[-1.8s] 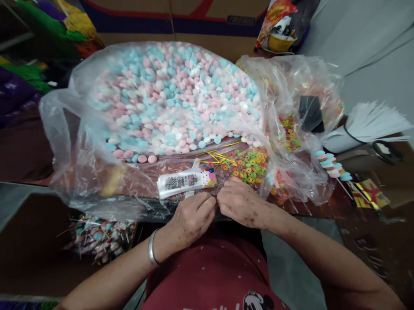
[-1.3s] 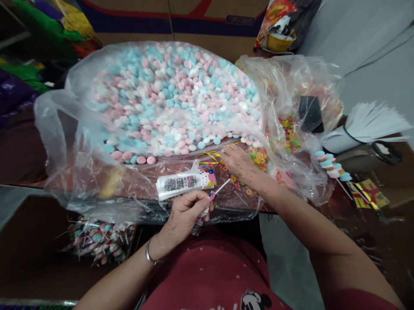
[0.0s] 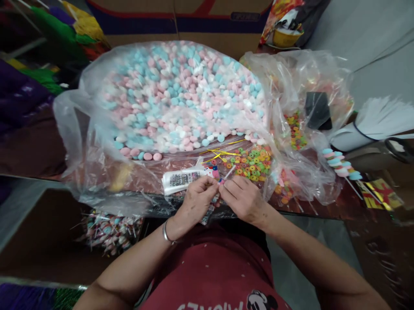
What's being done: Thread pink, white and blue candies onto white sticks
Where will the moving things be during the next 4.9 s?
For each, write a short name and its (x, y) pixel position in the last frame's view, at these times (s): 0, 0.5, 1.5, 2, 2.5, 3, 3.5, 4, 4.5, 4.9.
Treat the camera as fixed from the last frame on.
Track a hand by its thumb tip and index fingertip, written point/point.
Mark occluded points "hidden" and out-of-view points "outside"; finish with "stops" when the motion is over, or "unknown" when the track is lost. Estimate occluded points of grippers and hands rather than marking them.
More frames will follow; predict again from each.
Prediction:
wrapped candy skewer: (208, 211) (206, 235) (229, 179) (130, 177) hidden hidden hidden hidden hidden hidden
clear printed candy wrapper: hidden hidden hidden hidden (190, 178) (206, 174) (209, 170) (208, 184) (218, 190) (227, 199)
left hand: (221, 186)/(219, 190) (237, 244)/(233, 240) (199, 187)/(223, 214) (141, 197)/(137, 191) (141, 189)/(143, 183) (208, 168)/(208, 170) (207, 172)/(208, 164) (209, 182)/(213, 166) (223, 191)/(222, 198) (231, 196)/(231, 204)
right hand: (223, 193)/(219, 194) (230, 231)/(228, 239) (236, 187)/(234, 195) (205, 188)/(201, 190) (215, 166)/(211, 167) (213, 167)/(211, 166) (227, 157)/(224, 161) (234, 172)/(233, 178) (237, 187)/(237, 193) (286, 188)/(275, 186)

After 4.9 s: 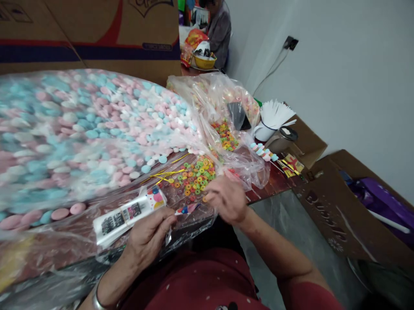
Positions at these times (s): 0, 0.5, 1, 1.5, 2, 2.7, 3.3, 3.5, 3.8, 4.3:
pastel candy skewer on white stick: (261, 152) (263, 152) (212, 184) (204, 190) (206, 198) (207, 200) (204, 201) (201, 202) (197, 197) (197, 207)
clear printed candy wrapper: (177, 219) (179, 215) (171, 217) (167, 217) (174, 226) (175, 224) (174, 222) (172, 223) (173, 226) (174, 228)
left hand: (173, 216)/(177, 225) (174, 216)/(177, 222) (169, 213)/(170, 222) (167, 211)/(165, 223) (173, 224)/(168, 230) (174, 221)/(172, 233) (171, 219)/(168, 230) (169, 219)/(165, 231) (172, 221)/(169, 231) (170, 224)/(166, 235)
right hand: (212, 191)/(208, 190) (274, 164)/(275, 169) (241, 183)/(232, 178) (236, 189)/(228, 185) (235, 190)/(227, 186) (235, 189)/(228, 188) (226, 186)/(228, 191) (224, 186)/(225, 190) (222, 182)/(222, 187) (220, 186)/(222, 193)

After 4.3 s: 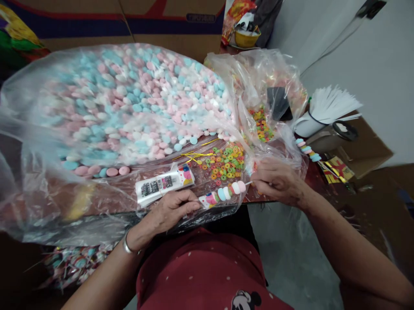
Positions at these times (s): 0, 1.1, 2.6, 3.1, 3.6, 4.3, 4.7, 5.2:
pastel candy skewer on white stick: (224, 194) (213, 217) (201, 226) (199, 226) (200, 219) (200, 224) (207, 225) (202, 225)
clear printed candy wrapper: (199, 208) (204, 229) (193, 239) (192, 239) (193, 229) (194, 233) (203, 232) (193, 235)
left hand: (198, 203)/(193, 212) (219, 247)/(214, 221) (206, 256)/(203, 241) (201, 260)/(195, 246) (202, 233)/(199, 223) (203, 238)/(200, 227) (218, 238)/(213, 219) (199, 255)/(196, 241)
right hand: (254, 178)/(254, 186) (230, 192)/(239, 199) (215, 203)/(223, 205) (212, 205)/(219, 204) (220, 202)/(227, 210) (213, 213)/(222, 216) (216, 206)/(225, 212) (220, 199)/(227, 206)

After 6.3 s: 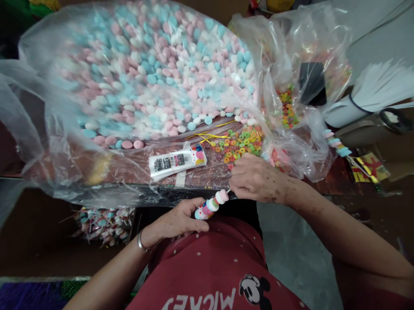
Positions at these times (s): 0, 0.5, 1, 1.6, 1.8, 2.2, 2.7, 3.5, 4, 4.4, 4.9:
pastel candy skewer on white stick: (212, 205) (210, 212) (209, 204) (210, 210) (208, 212) (202, 215) (202, 210) (193, 218) (191, 214) (201, 214) (187, 196)
clear printed candy wrapper: (204, 212) (202, 226) (204, 211) (207, 214) (206, 215) (202, 215) (202, 210) (193, 218) (191, 214) (201, 214) (187, 196)
left hand: (211, 228)/(206, 217) (228, 223)/(222, 204) (212, 227)/(209, 215) (215, 233)/(207, 221) (219, 227)/(218, 213) (215, 194)/(213, 208) (213, 184)/(212, 202) (209, 195)/(215, 201) (214, 191)/(207, 204) (220, 206)/(214, 215) (196, 179)/(196, 189)
right hand: (229, 184)/(240, 190) (218, 198)/(225, 203) (225, 183)/(237, 188) (220, 191)/(230, 194) (213, 204)/(222, 204) (213, 180)/(214, 180) (207, 192)/(208, 159) (213, 195)/(209, 198) (222, 184)/(212, 178) (216, 201)/(221, 205) (212, 140)/(205, 143)

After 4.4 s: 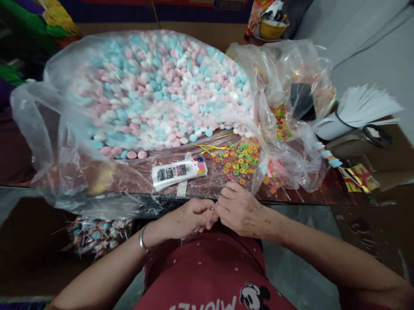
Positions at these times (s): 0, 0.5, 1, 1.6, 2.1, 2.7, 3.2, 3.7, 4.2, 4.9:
pastel candy skewer on white stick: (202, 224) (188, 206) (181, 210) (193, 207) (193, 207) (189, 223) (191, 226) (202, 196) (212, 169) (210, 177)
clear printed candy wrapper: (202, 224) (188, 206) (181, 210) (193, 207) (193, 207) (188, 224) (190, 227) hidden hidden (210, 177)
gold twist tie: hidden (208, 150) (199, 146) (202, 173) (202, 179) hidden hidden hidden hidden hidden
left hand: (220, 215)/(214, 225) (197, 190)/(197, 199) (191, 185)/(186, 192) (204, 182)/(200, 186) (203, 181)/(199, 184) (215, 223)/(211, 223) (215, 225)/(217, 223) (214, 196)/(216, 195) (210, 176)/(216, 173) (197, 181)/(210, 195)
right hand: (216, 210)/(220, 215) (212, 152)/(205, 155) (206, 150)/(205, 154) (209, 176)/(205, 183) (205, 183)/(205, 189) (209, 215)/(213, 216) (215, 216)/(214, 215) (219, 188)/(215, 186) (217, 171)/(216, 176) (211, 185)/(207, 190)

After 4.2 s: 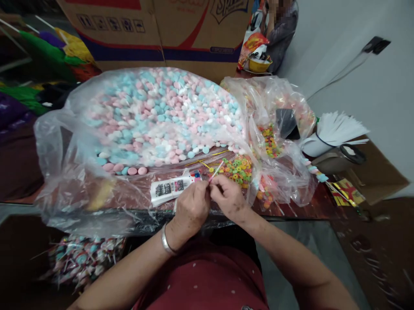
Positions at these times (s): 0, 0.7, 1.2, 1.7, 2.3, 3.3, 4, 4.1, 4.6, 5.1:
pastel candy skewer on white stick: (208, 184) (206, 192) (107, 204) hidden hidden hidden hidden hidden hidden hidden
clear printed candy wrapper: hidden (206, 192) (107, 204) hidden hidden hidden hidden hidden hidden hidden
clear printed candy wrapper: hidden hidden (177, 186) (177, 186) (177, 186) (212, 189) (214, 207) (214, 207) (214, 209) (217, 216)
left hand: (207, 191)/(212, 188) (194, 195)/(206, 209) (133, 210)/(119, 213) (119, 212)/(114, 207) (191, 178)/(188, 176) (203, 184)/(209, 183) (213, 206)/(211, 213) (215, 208)/(212, 215) (216, 209)/(217, 212) (218, 211)/(219, 215)
right hand: (213, 186)/(212, 190) (207, 200)/(203, 205) (190, 210)/(190, 217) (194, 185)/(195, 190) (205, 200)/(204, 205) (199, 184)/(195, 185) (230, 202)/(226, 207) (230, 205)/(229, 210) (227, 208)/(228, 213) (252, 206)/(246, 204)

